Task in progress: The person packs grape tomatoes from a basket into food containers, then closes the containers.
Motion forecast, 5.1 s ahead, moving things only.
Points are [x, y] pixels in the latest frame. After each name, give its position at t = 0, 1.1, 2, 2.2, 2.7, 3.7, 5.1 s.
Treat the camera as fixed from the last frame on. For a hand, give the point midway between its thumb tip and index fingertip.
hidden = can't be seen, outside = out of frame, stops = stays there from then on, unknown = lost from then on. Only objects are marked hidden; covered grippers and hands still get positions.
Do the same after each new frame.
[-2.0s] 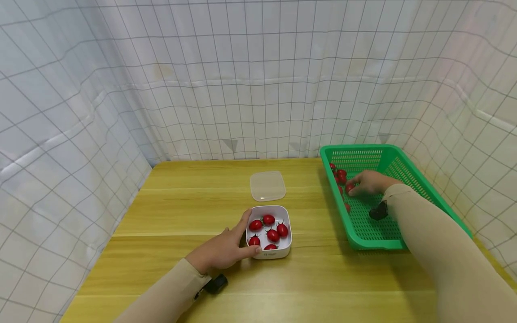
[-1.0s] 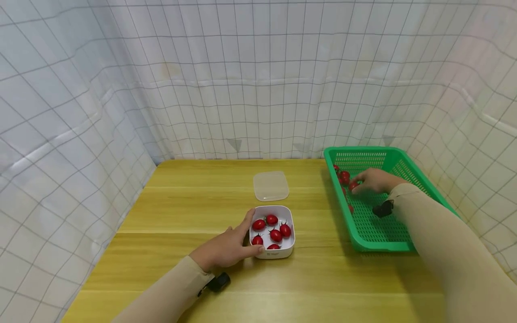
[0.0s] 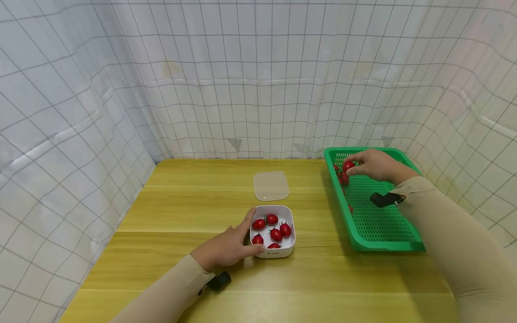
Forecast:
red grape tomato: [348, 166] [296, 192] [276, 213] [275, 214] [273, 216] [263, 231] [263, 231]
right hand: [335, 168] [285, 197] [265, 217] [264, 218] [263, 220] [263, 219] [341, 180]

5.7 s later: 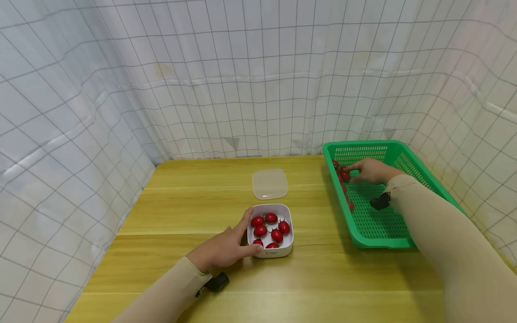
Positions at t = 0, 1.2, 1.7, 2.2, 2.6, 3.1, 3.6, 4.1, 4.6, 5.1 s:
red grape tomato: [346, 177] [348, 182] [348, 183] [350, 184] [350, 183] [350, 182] [351, 182] [350, 182] [351, 181] [353, 165]
right hand: [338, 177] [341, 182] [336, 184] [341, 185] [340, 184] [340, 184] [339, 185] [339, 185] [340, 184] [342, 167]

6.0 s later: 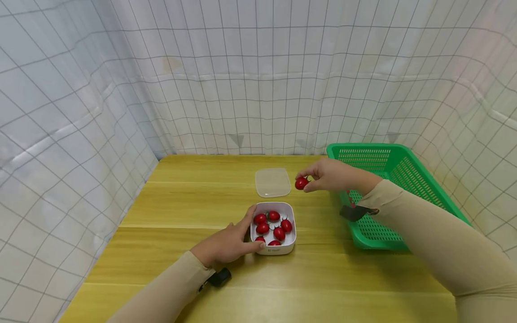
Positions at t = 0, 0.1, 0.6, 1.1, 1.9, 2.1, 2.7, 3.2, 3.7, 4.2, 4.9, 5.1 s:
red grape tomato: [301, 183] [296, 188] [280, 204] [273, 216] [269, 235] stops
right hand: [292, 186] [286, 192] [270, 208] [265, 214] [291, 167] [313, 153] [333, 163] [329, 167] [328, 168] [329, 168] [330, 165] [331, 163]

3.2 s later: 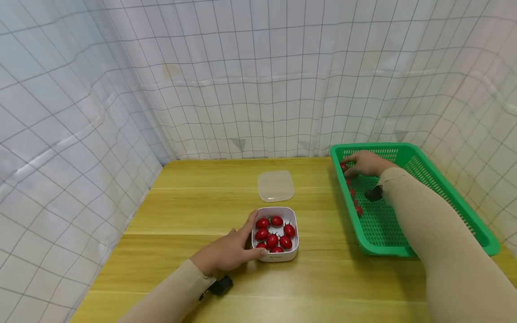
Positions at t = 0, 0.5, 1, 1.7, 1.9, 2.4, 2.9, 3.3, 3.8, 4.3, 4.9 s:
red grape tomato: [343, 166] [344, 167] [345, 166] [344, 165] [346, 163] [343, 160] [344, 158] [337, 158] [318, 169] [299, 185] [286, 205]
right hand: [333, 168] [333, 170] [334, 169] [335, 166] [335, 164] [333, 162] [334, 160] [327, 161] [308, 171] [290, 189] [276, 210]

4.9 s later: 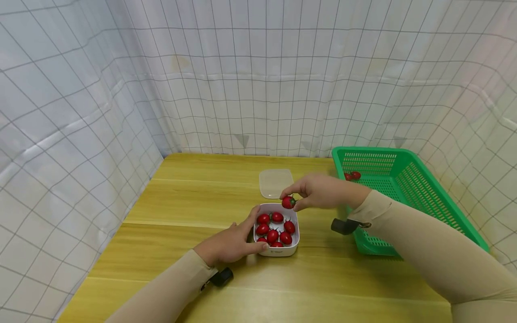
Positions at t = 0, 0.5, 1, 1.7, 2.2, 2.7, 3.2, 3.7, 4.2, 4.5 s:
red grape tomato: [288, 202] [284, 209] [278, 222] stops
right hand: [278, 206] [275, 212] [274, 211] [338, 158] [350, 173] [346, 179] [346, 183] stops

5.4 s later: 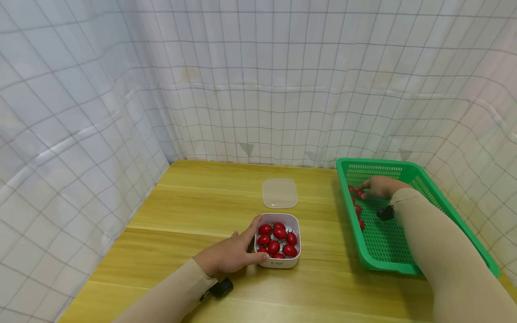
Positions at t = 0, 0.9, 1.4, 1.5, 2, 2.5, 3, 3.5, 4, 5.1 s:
red grape tomato: [360, 193] [369, 176] [342, 170] [334, 174] [311, 192] [295, 214] [287, 226] [285, 246] stops
right hand: [350, 194] [358, 176] [331, 172] [323, 175] [301, 198] [286, 219] [278, 228] [299, 192] [345, 178] [345, 192]

